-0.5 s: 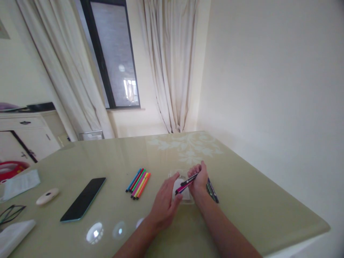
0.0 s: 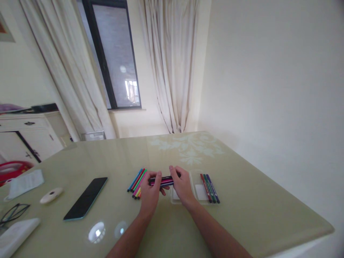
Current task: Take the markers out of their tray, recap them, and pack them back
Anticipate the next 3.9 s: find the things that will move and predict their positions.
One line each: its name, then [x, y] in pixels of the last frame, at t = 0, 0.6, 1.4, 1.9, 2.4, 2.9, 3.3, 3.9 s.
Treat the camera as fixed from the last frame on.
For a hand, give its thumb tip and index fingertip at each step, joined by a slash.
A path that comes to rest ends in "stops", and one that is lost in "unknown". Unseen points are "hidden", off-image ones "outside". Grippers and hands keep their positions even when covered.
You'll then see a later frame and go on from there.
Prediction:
dark blue marker: [162, 184] [161, 181] hidden hidden hidden [145, 186] stops
black marker: [162, 178] [161, 176] hidden hidden hidden [142, 186] stops
magenta marker: [163, 181] hidden hidden hidden hidden [141, 184] stops
left hand: [161, 172]/[160, 177] [161, 184]/[159, 179] [153, 183]/[152, 177] [153, 182]/[151, 174] [165, 184]/[164, 172] [183, 202]/[185, 187] stops
right hand: [172, 165]/[175, 178] [191, 158]/[189, 164] [196, 165]/[198, 170] [195, 167]/[198, 171] [193, 165]/[194, 166] [192, 165]/[194, 170] [189, 164]/[194, 171] [195, 160]/[202, 169]

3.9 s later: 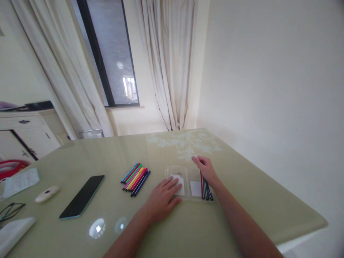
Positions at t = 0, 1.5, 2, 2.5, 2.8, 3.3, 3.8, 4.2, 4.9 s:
clear plastic marker case: [188, 183] [185, 181] [180, 178] [174, 176] [173, 175] [182, 178] [182, 180] [182, 180] [186, 177]
brown marker: [202, 186] [199, 188] [199, 177] [204, 193] [200, 195] [179, 195] [178, 191] [176, 181] hidden
dark green marker: [205, 188] [202, 190] [203, 181] [209, 194] [203, 200] [184, 200] hidden hidden [154, 177]
purple marker: [209, 191] [210, 197] [204, 191] [193, 185] [194, 189] [177, 176] [178, 174] [177, 176] hidden
left hand: [180, 199]/[183, 184] [179, 197]/[180, 183] [174, 193]/[175, 180] [166, 188]/[169, 176] [166, 188]/[169, 177] [172, 185]/[175, 173] [180, 195]/[175, 168] [174, 188]/[178, 177] [153, 178]/[151, 172]
right hand: [193, 157]/[200, 166] [188, 168]/[192, 172] [199, 154]/[204, 165] [189, 172]/[196, 178] [188, 176]/[192, 181] [177, 167]/[177, 171] [178, 168]/[177, 168] [177, 170]/[178, 165] [186, 175]/[182, 165]

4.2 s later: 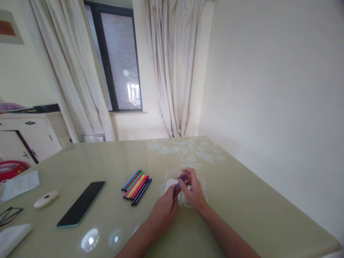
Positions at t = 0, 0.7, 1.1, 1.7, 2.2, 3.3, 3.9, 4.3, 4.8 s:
clear plastic marker case: [184, 189] [187, 186] [193, 186] [186, 188] [198, 187] stops
brown marker: [177, 191] hidden hidden [153, 183] [163, 184] [156, 190] [153, 204] stops
dark green marker: hidden [154, 185] hidden hidden hidden hidden [149, 182] [155, 184] [152, 192]
purple marker: [178, 186] hidden hidden hidden hidden hidden hidden hidden [148, 181]
brown marker cap: hidden hidden hidden hidden [169, 181] [192, 166] [172, 178] stops
dark green marker cap: hidden hidden hidden hidden hidden hidden hidden [161, 182] [176, 174]
left hand: [175, 198]/[179, 186] [154, 186]/[152, 180] [150, 187]/[152, 185] [153, 182]/[151, 184] [165, 187]/[166, 184] [159, 188]/[159, 191] [148, 187]/[147, 187] [155, 182]/[157, 185] [154, 187]/[152, 192]
right hand: [179, 179]/[180, 173] [188, 184]/[184, 174] [191, 182]/[187, 174] [186, 179]/[183, 177] [165, 182]/[165, 182] [192, 166]/[190, 167] [173, 178]/[171, 179] [163, 183]/[159, 182] [177, 175]/[174, 174]

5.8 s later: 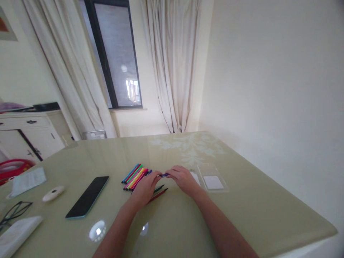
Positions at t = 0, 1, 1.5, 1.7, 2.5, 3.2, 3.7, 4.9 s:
purple marker: [159, 176] [152, 192] stops
dark blue marker: hidden [149, 177] [160, 176] [142, 168] [152, 189] stops
black marker: hidden hidden hidden hidden [148, 176] [159, 175] [152, 184] [150, 188]
purple marker cap: [166, 175] [173, 177] stops
dark blue marker cap: hidden [153, 173] [167, 174] [190, 159] [169, 172] hidden hidden [168, 175]
black marker cap: hidden hidden hidden hidden [151, 174] [167, 171] stops
left hand: [157, 175]/[160, 176] [147, 180]/[146, 182] [159, 177]/[162, 178] [143, 171]/[146, 171] [146, 178]/[145, 180] [153, 174]/[156, 174] [154, 180]/[154, 183] [145, 173]/[146, 175]
right hand: [169, 173]/[166, 173] [173, 177]/[174, 177] [170, 174]/[167, 172] [186, 161]/[183, 160] [171, 172]/[168, 171] [173, 168]/[170, 169] [170, 172]/[168, 171] [186, 161]/[183, 163]

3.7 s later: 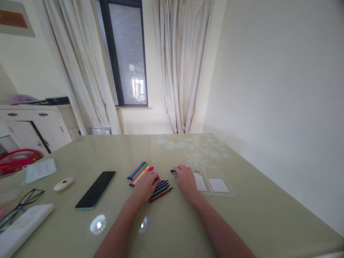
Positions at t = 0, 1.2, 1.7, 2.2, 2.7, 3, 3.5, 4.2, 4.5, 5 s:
magenta marker: hidden [151, 174] [154, 184] stops
orange marker: hidden hidden hidden [150, 175] [165, 175] [152, 176] [153, 182] stops
yellow marker: hidden hidden hidden hidden [139, 177] [141, 175] [144, 172] [153, 171] [149, 175] [149, 182]
magenta marker cap: hidden [191, 163] [176, 177] stops
orange marker cap: hidden hidden hidden [153, 171] [169, 175] [183, 166] [171, 177] stops
yellow marker cap: hidden hidden hidden hidden hidden hidden [146, 169] [180, 165] [180, 169] [172, 178]
left hand: [158, 178]/[158, 182] [150, 172]/[150, 173] [146, 171]/[146, 171] [146, 175]/[145, 177] [161, 175]/[162, 178] [150, 173]/[150, 177] [143, 174]/[142, 175] [150, 171]/[153, 171] [148, 173]/[148, 176] [141, 173]/[139, 175]
right hand: [175, 172]/[173, 171] [191, 162]/[188, 164] [176, 178]/[176, 178] [172, 178]/[170, 171] [173, 175]/[169, 174] [184, 165]/[180, 166] [172, 176]/[172, 177] [181, 168]/[177, 166] [182, 168]/[179, 171] [172, 179]/[172, 178]

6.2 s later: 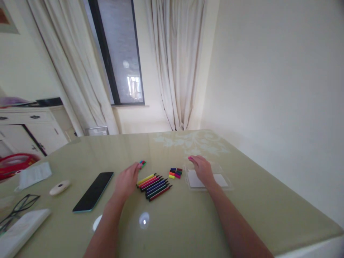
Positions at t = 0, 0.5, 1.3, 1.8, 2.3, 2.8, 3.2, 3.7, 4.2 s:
pink marker: [138, 167] [150, 179] [145, 182] stops
bright green marker: [138, 171] [138, 171] [139, 170] [150, 168] [141, 170] [145, 179] stops
red marker: [141, 168] [141, 168] [141, 168] [141, 168] [141, 168] [143, 166] [141, 169] [160, 173] [144, 176]
pink marker cap: [191, 158] [167, 168] [168, 171] stops
bright green marker cap: hidden hidden [142, 167] [155, 166] [184, 161] [178, 164] [173, 166] [167, 169] [167, 169]
red marker cap: hidden hidden hidden hidden hidden [145, 164] [146, 165] [165, 174] [174, 164]
left hand: [143, 168]/[145, 170] [152, 176]/[151, 179] [136, 174]/[134, 174] [147, 171]/[148, 170] [142, 168]/[143, 172] [139, 170]/[141, 172] [136, 172]/[136, 174] [158, 173]/[159, 174] [141, 172]/[141, 175]
right hand: [188, 161]/[184, 161] [171, 171]/[167, 170] [170, 171]/[166, 170] [167, 171]/[164, 163] [181, 164]/[178, 162] [169, 173]/[163, 173] [171, 172]/[165, 170] [166, 174]/[162, 173] [177, 167]/[172, 166]

